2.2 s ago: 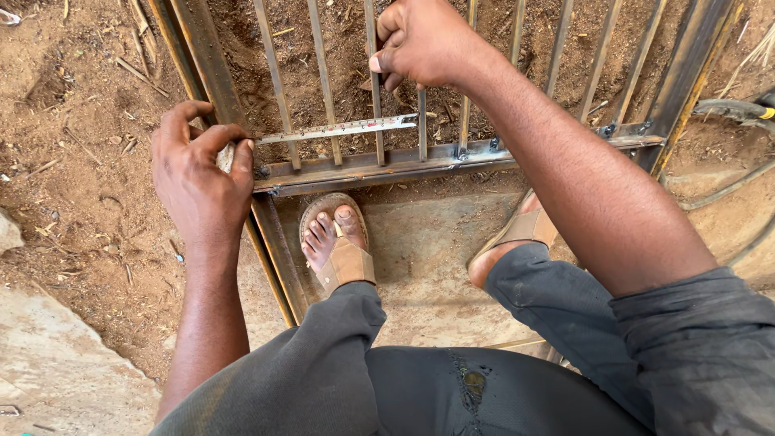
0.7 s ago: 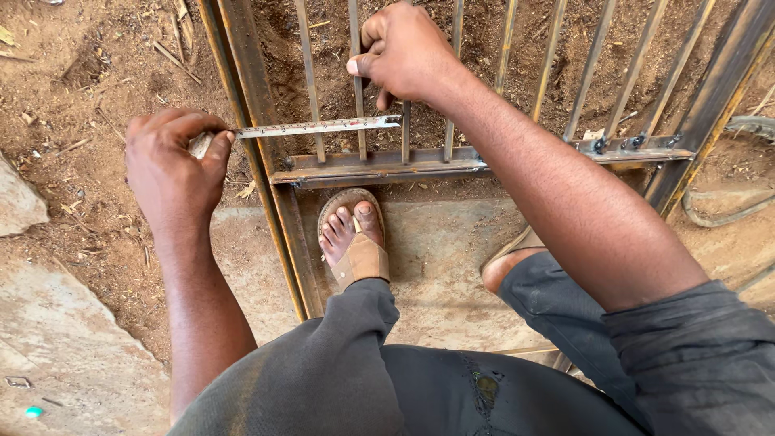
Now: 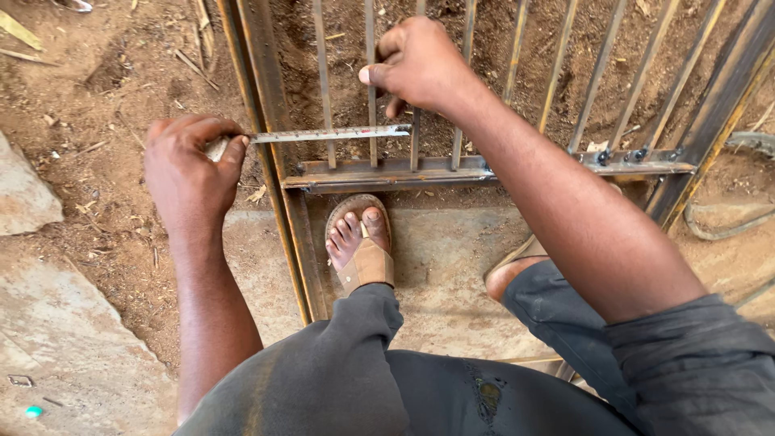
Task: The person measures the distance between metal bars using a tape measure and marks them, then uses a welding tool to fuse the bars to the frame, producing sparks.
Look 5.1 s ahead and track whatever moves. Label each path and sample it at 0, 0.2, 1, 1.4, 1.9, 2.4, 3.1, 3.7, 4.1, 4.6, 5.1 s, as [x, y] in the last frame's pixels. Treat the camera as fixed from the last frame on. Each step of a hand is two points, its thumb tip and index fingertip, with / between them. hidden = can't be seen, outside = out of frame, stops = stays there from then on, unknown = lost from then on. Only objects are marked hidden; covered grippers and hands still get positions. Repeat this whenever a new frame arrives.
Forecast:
blue tape measure: [216, 149] [185, 155] [167, 144] [168, 144] [187, 208] [368, 176] [455, 154] stops
left hand: [241, 138]/[235, 134] [213, 143]/[204, 137] [193, 132]/[185, 126] [194, 136]/[187, 129] [178, 172]/[180, 172] [348, 172]/[344, 170] [308, 181]/[316, 184] [305, 85]/[307, 90] [331, 99]/[324, 107] [332, 97]/[325, 99] [328, 96]/[325, 98]
right hand: [370, 69]/[372, 71] [377, 31]/[378, 20] [326, 86]/[336, 89] [325, 86]/[336, 90] [347, 77]/[338, 27] [357, 173]/[350, 163] [450, 157]/[445, 153] [452, 149]/[447, 149] [454, 146]/[454, 163] [453, 149]/[446, 155] [456, 145]/[465, 164]

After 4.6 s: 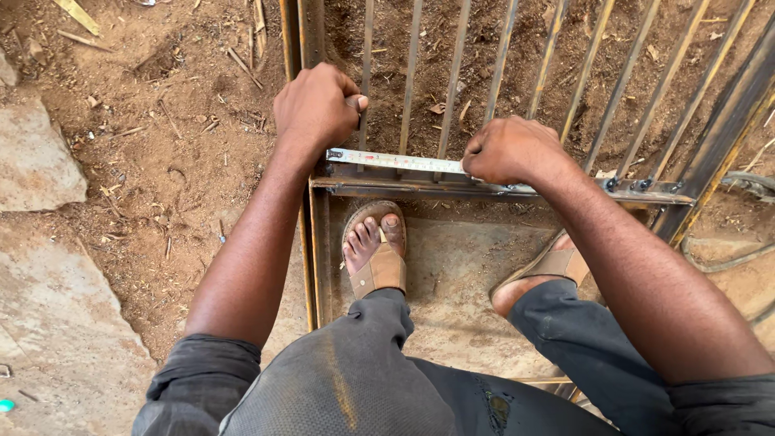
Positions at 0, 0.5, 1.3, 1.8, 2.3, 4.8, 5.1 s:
blue tape measure: [475, 166] [475, 168] [476, 165] [475, 164] [474, 149] [680, 279] [680, 279]
black welding electrode holder with cable: [753, 184] [753, 184] [753, 184] [753, 184] [753, 184] outside outside
left hand: [366, 104]/[359, 105] [362, 103]/[358, 104] [367, 104]/[356, 105] [365, 104]/[358, 108] [361, 92]/[345, 97] unknown
right hand: [475, 162]/[467, 168] [478, 159]/[485, 177] [476, 159]/[477, 176] [476, 160]/[473, 173] [473, 150]/[466, 145] outside outside

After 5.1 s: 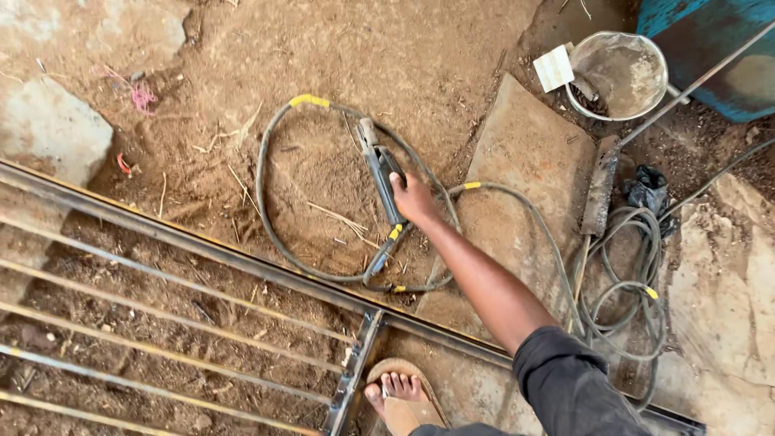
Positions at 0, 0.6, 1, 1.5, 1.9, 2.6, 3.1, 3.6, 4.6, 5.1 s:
black welding electrode holder with cable: [381, 170] [669, 66] hidden hidden outside outside outside outside hidden hidden
right hand: [393, 180]/[396, 183] [677, 192]/[614, 164] outside outside outside outside outside outside unknown

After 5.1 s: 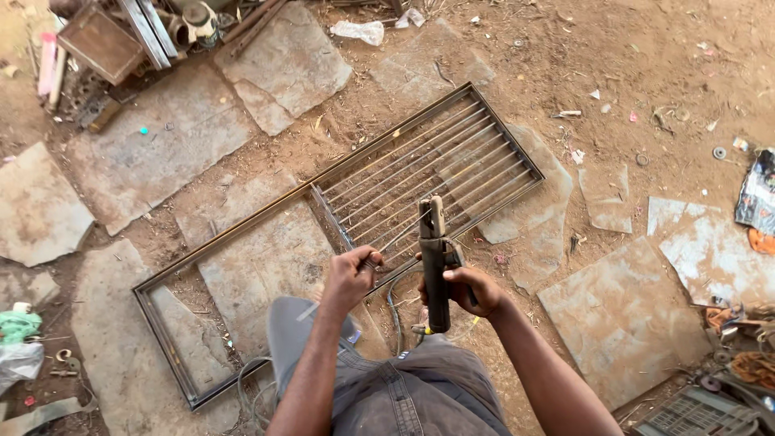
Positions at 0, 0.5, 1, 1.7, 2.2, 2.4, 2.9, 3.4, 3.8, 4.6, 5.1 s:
black welding electrode holder with cable: [434, 260] [318, 196] [290, 182] [382, 329] [353, 299] [339, 288] [345, 278] [316, 291] [321, 293] [308, 277] [308, 284]
thin welding rod: [369, 269] [211, 170] [203, 139] [396, 287] [368, 255] [350, 245] [386, 251] [365, 263] [337, 265] stops
left hand: [373, 258]/[381, 258] [235, 166]/[239, 166] [206, 114]/[212, 108] [261, 136]/[266, 136] [288, 168]/[293, 168] [299, 163]/[305, 163] [351, 164]/[365, 158] [361, 193]/[379, 196] stops
right hand: [447, 275]/[422, 259] [315, 225]/[330, 207] [271, 193]/[300, 192] [352, 331]/[387, 341] [335, 300]/[364, 305] [321, 285]/[349, 291] [333, 267]/[347, 278] [322, 282]/[337, 292] [304, 284]/[321, 295] [298, 264]/[315, 285] [300, 272]/[310, 289]

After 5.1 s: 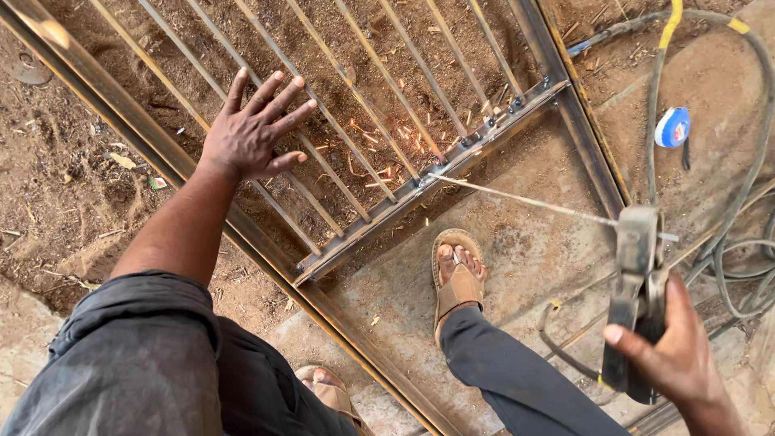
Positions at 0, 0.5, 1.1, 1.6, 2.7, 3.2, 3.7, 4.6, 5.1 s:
black welding electrode holder with cable: [634, 297] [635, 299] [630, 292] [652, 273] [599, 289] [595, 291] [593, 290] [551, 300] [552, 300]
thin welding rod: [547, 206] [551, 204] [549, 202] [560, 187] [517, 209] [517, 210] [519, 209] [476, 229] [478, 229]
right hand: [606, 327]/[632, 284] [628, 294]/[619, 277] [603, 319]/[626, 276] [640, 280]/[639, 264] [577, 318]/[604, 258] [578, 316]/[601, 257] [576, 315]/[605, 256] [535, 335]/[565, 277] [539, 335]/[559, 275]

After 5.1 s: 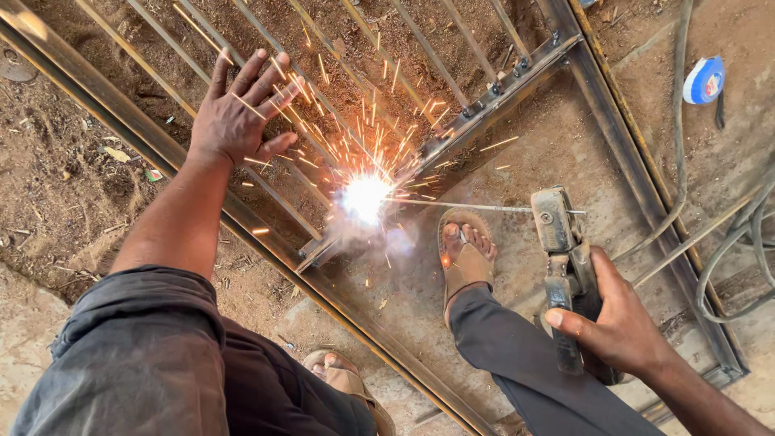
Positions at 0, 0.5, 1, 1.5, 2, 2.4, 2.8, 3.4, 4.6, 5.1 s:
black welding electrode holder with cable: [567, 279] [566, 281] [559, 279] [533, 283] [556, 277] [572, 263] [575, 276] [573, 282] [556, 259] [562, 264]
thin welding rod: [484, 206] [483, 209] [468, 204] [445, 219] [465, 206] [477, 187] [480, 200] [481, 209] [465, 205] [473, 207]
left hand: [299, 137]/[302, 78] [297, 138]/[302, 77] [297, 139]/[301, 79] [298, 138]/[301, 80] [298, 138]/[290, 69] [235, 103]/[231, 125] [256, 121]/[257, 137] [257, 128]/[252, 136] [249, 103]/[198, 80] [235, 96]/[220, 107]
right hand: [552, 316]/[575, 251] [546, 320]/[573, 255] [544, 323]/[564, 253] [520, 328]/[541, 252] [538, 321]/[556, 249] [555, 314]/[569, 241] [556, 321]/[573, 255] [555, 329]/[572, 254] [544, 304]/[561, 235] [552, 304]/[579, 239]

